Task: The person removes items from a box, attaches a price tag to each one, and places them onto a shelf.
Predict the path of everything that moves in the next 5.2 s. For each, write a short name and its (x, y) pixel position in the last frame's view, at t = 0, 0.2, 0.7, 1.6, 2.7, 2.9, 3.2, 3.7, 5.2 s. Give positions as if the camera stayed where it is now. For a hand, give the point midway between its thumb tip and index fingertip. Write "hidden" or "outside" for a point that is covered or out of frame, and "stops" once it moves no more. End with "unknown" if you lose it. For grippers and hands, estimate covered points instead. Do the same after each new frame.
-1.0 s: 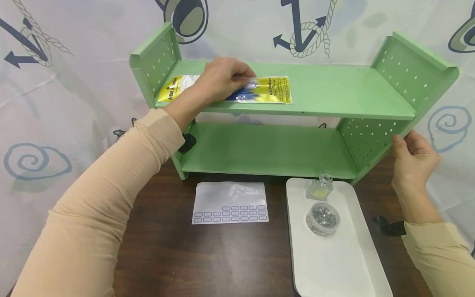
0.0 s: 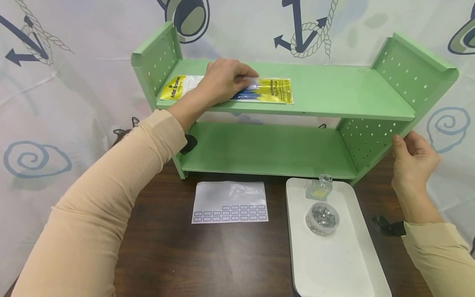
left hand: (249, 80) (249, 80) (246, 80) (258, 123) (294, 202) (300, 204) (306, 206) (314, 210) (318, 213)
right hand: (389, 132) (389, 132) (389, 132) (397, 161) (350, 202) stops

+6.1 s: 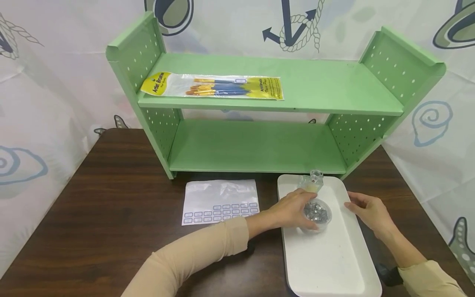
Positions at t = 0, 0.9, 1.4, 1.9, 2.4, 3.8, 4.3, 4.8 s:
round clear container of metal pins: (315, 214) (307, 213) (277, 212) (251, 225) (234, 241) (234, 250) stops
left hand: (310, 210) (302, 210) (274, 210) (247, 223) (231, 240) (229, 246) (184, 187) (181, 185)

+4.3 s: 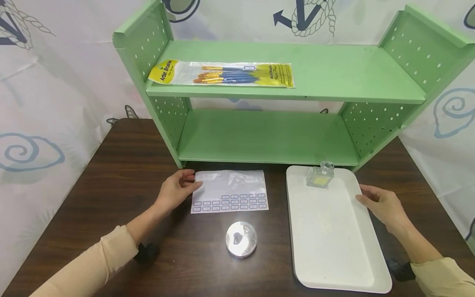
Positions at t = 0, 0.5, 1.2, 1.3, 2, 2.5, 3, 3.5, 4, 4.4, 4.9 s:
white sheet of price labels: (230, 191) (230, 191) (230, 191) (230, 191) (229, 191) (229, 192) (228, 192) (228, 194) (232, 188) (234, 184) (237, 171)
small blue-bordered price sticker: (226, 197) (226, 197) (226, 197) (226, 197) (226, 197) (226, 197) (226, 197) (223, 200) (228, 195) (231, 192) (235, 179)
left hand: (192, 178) (190, 175) (191, 179) (191, 179) (191, 180) (191, 179) (190, 180) (192, 181) (195, 178) (196, 176) (198, 166)
right hand: (350, 192) (351, 192) (350, 193) (351, 193) (358, 165) (269, 177) (258, 179) (257, 181) (264, 175) (266, 170) (245, 192)

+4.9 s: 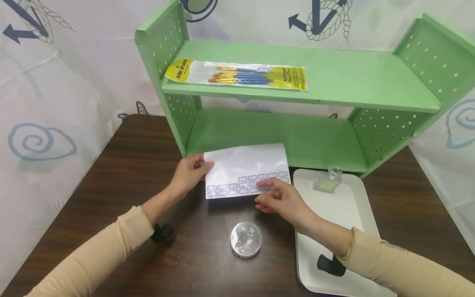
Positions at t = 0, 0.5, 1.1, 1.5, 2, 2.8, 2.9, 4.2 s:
white sheet of price labels: (246, 171) (252, 164) (259, 169) stops
small blue-bordered price sticker: (243, 179) (248, 173) (256, 176) (257, 178) stops
left hand: (207, 164) (210, 161) (216, 165) (218, 167) (219, 170) stops
right hand: (253, 192) (249, 179) (250, 176) (250, 178) (251, 180) (251, 181) stops

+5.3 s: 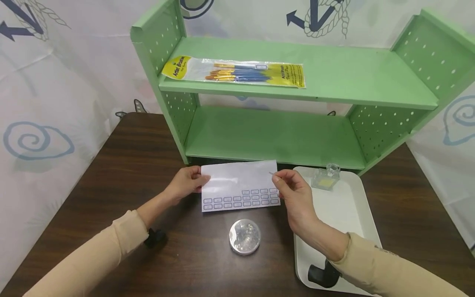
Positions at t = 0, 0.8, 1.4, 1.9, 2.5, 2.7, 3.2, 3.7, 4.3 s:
round clear container of metal pins: (244, 237) (244, 237) (244, 237) (244, 237) (244, 237) (244, 237) (244, 237) (245, 232) (249, 214)
small blue-bordered price sticker: (272, 173) (264, 174) (262, 177) (261, 177) (260, 196) (259, 207) (249, 245) (246, 252) (249, 233)
left hand: (203, 178) (235, 177) (251, 178) (249, 179) (248, 197) (247, 207) (237, 244) (233, 254) (237, 236)
right hand: (269, 176) (261, 173) (258, 180) (261, 180) (259, 196) (258, 206) (250, 243) (246, 253) (249, 233)

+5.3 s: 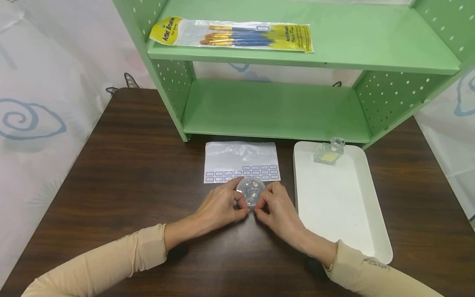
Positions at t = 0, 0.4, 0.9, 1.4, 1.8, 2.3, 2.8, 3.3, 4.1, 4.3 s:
left hand: (239, 212) (239, 212) (239, 212) (237, 210) (235, 207) (237, 203) (240, 195) (241, 193) (243, 196) (243, 199)
right hand: (253, 211) (253, 210) (254, 205) (254, 203) (254, 204) (271, 190) (364, 124) (448, 92) (425, 86) (424, 86)

